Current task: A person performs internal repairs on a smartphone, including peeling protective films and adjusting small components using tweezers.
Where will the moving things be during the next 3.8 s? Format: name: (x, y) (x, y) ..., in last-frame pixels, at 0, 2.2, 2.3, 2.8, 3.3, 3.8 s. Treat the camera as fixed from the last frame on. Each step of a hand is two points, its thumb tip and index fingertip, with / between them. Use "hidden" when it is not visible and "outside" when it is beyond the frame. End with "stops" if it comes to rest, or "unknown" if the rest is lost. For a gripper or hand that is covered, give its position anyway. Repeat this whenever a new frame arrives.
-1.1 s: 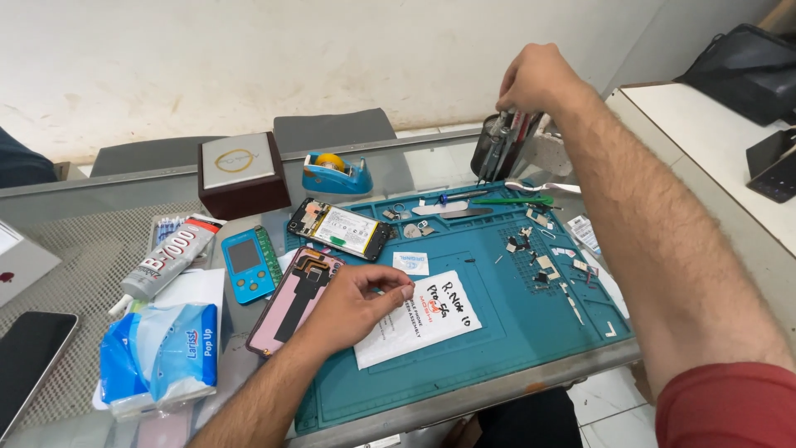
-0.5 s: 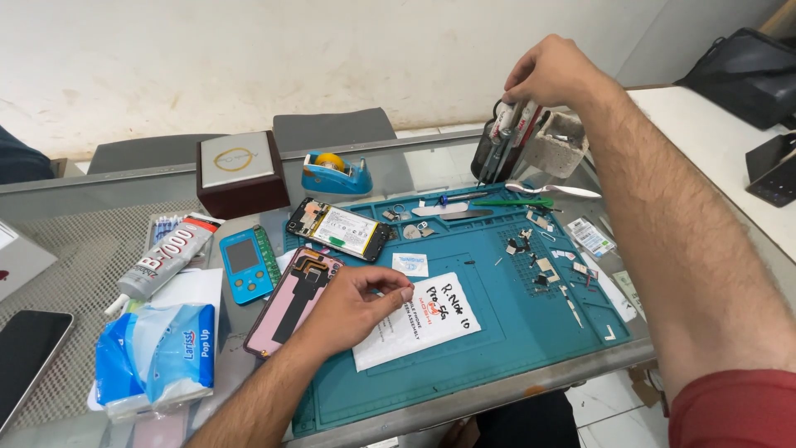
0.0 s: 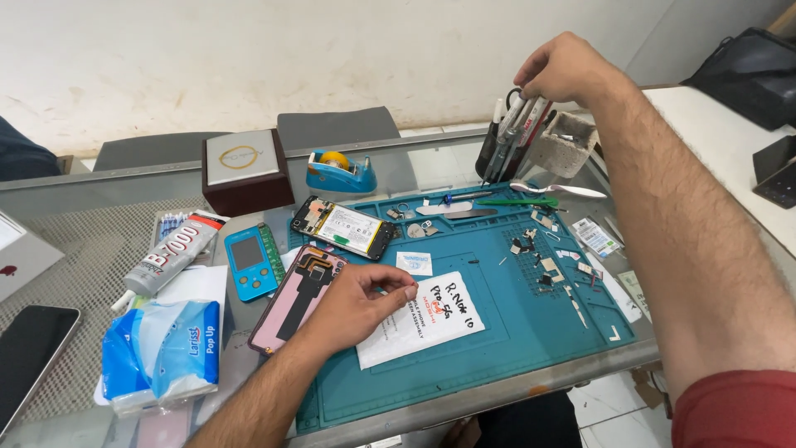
left hand: (415, 291)/(419, 289) (417, 268)/(426, 257) (391, 265)/(397, 259) (412, 284)/(419, 283) (416, 291)/(423, 282) (420, 294)/(427, 283)

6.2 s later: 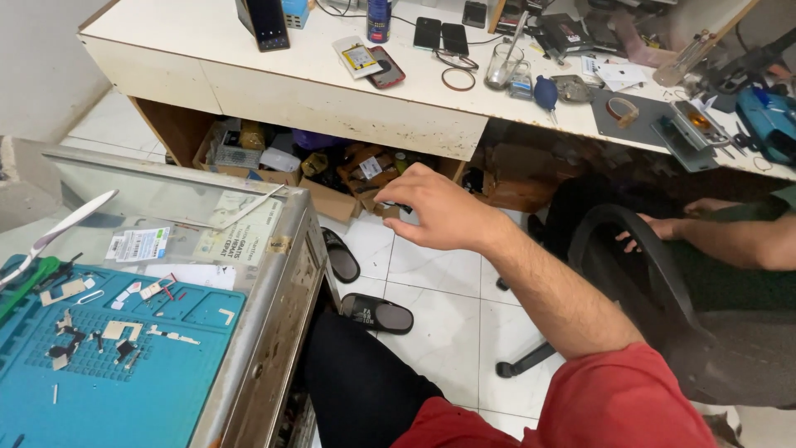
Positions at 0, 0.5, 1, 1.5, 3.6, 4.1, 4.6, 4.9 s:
right hand: (387, 224)/(377, 203) (364, 231)/(349, 216) (318, 248)/(307, 251) (259, 221)/(239, 212) unknown

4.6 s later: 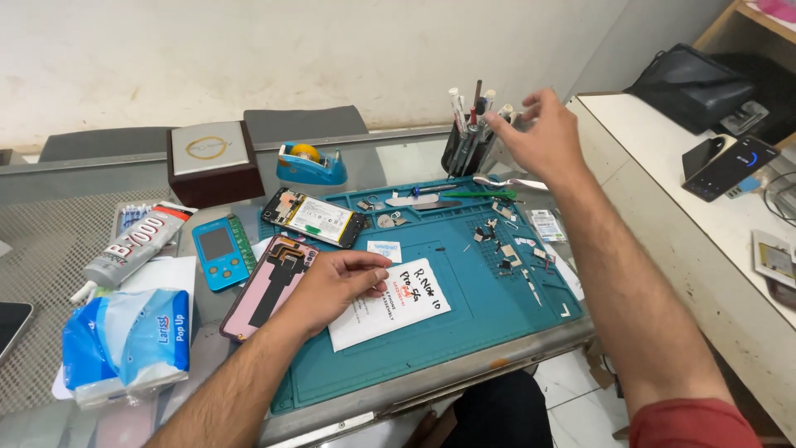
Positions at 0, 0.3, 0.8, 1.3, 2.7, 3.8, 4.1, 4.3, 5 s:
black mesh pen holder: (465, 151) (466, 150) (437, 151) (422, 154) (393, 151) (391, 158) stops
bunch of markers: (474, 112) (473, 111) (450, 112) (427, 105) (399, 100) (412, 97) (412, 97) (411, 99) (408, 106)
right hand: (492, 119)/(527, 104) (456, 127)/(472, 96) (455, 120)/(438, 110) (398, 109)/(470, 49) (378, 113)/(398, 90) (411, 82)/(415, 70) (411, 82)/(413, 67) (413, 82)/(413, 68) (406, 68)/(413, 78)

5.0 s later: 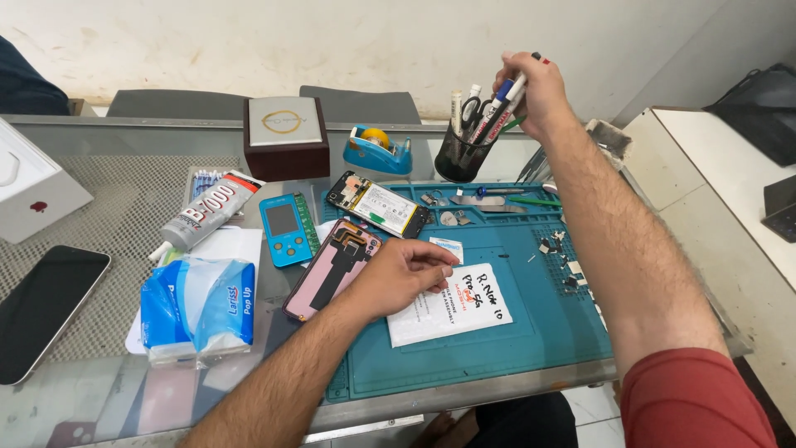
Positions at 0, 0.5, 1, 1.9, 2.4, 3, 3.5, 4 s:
bunch of markers: (505, 105) (497, 114) (490, 114) stops
slim white pen: (473, 100) (473, 100) (558, 55) (467, 99) (454, 103) stops
black-handled scissors: (474, 116) (474, 116) (474, 116) (471, 111) (469, 109) (555, 97) (536, 311) (533, 314)
left hand: (450, 270)/(459, 264) (450, 270)/(459, 264) (451, 271)/(460, 265) (447, 270)/(456, 263) (446, 269)/(456, 261) (442, 257)/(446, 250) (451, 258)/(450, 247) (465, 282)/(473, 272)
right hand: (501, 63)/(507, 74) (505, 73)/(506, 81) outside/(648, 9) (474, 103)/(482, 103) (476, 91)/(473, 91) (576, 72)/(574, 59) (550, 322)/(541, 301) (511, 331)/(528, 323)

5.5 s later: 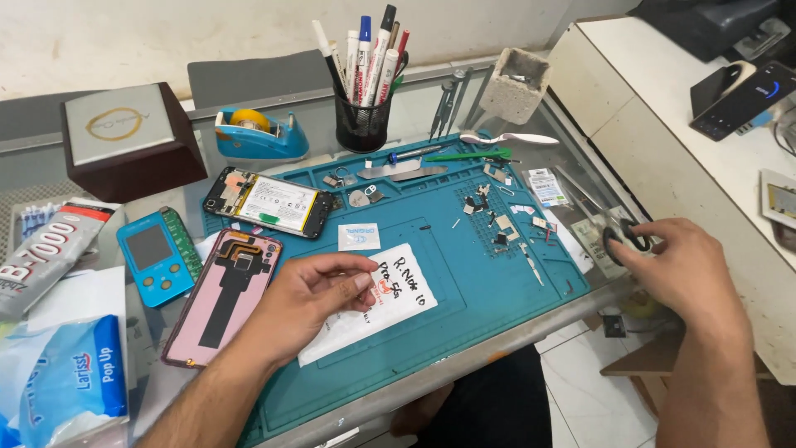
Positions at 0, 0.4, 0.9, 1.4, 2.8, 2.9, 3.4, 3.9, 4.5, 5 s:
flat metal pry tool: (419, 173) (419, 173) (419, 173) (400, 173) (419, 123) (434, 133) (473, 150) (470, 155) (465, 140) (451, 146)
left hand: (366, 282)/(379, 268) (369, 285)/(373, 275) (369, 284)/(377, 273) (367, 292)/(377, 275) (368, 287)/(373, 268) (369, 286)/(375, 266) (369, 285)/(382, 272) (371, 290)/(384, 279) (373, 293)/(374, 288) (365, 297)/(369, 284)
right hand: (610, 241)/(631, 237) (606, 254)/(614, 255) (568, 231)/(567, 228) (406, 168)/(396, 163) (415, 133)/(405, 130) (424, 130)/(412, 129) (477, 132)/(467, 159) (468, 158)/(463, 169) (457, 155)/(466, 140) (453, 154)/(452, 142)

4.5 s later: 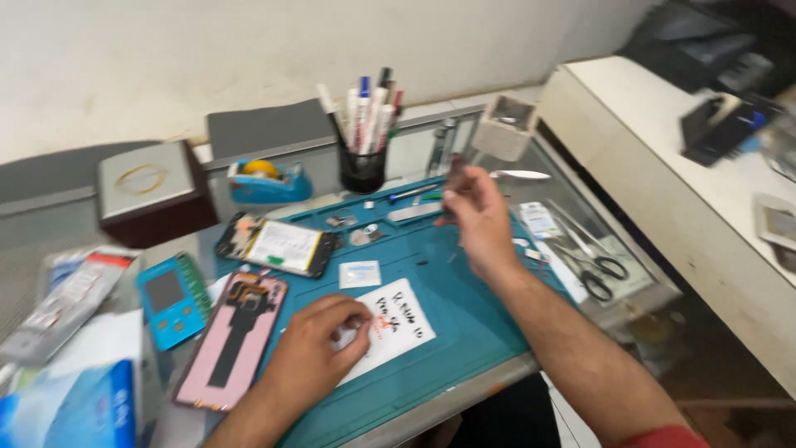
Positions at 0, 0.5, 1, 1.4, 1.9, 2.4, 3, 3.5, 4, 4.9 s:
flat metal pry tool: (455, 180) (449, 186) (454, 184) (456, 180) (457, 179) (449, 183) (448, 192) (417, 196) (421, 205) (421, 205)
left hand: (370, 327)/(371, 323) (363, 332)/(367, 319) (353, 336)/(361, 317) (348, 338)/(357, 317) (344, 342)/(348, 320) (359, 335)/(364, 317) (370, 323)/(373, 313) (369, 328)/(373, 319) (369, 316)/(365, 318) (378, 313)/(375, 305)
right hand: (447, 195)/(454, 181) (441, 195)/(440, 184) (451, 194)/(444, 194) (459, 194)/(448, 193) (454, 178)/(441, 183) (447, 187)/(438, 185) (441, 198)/(432, 186) (429, 199)/(423, 188) (377, 312)/(369, 307) (383, 309)/(379, 302)

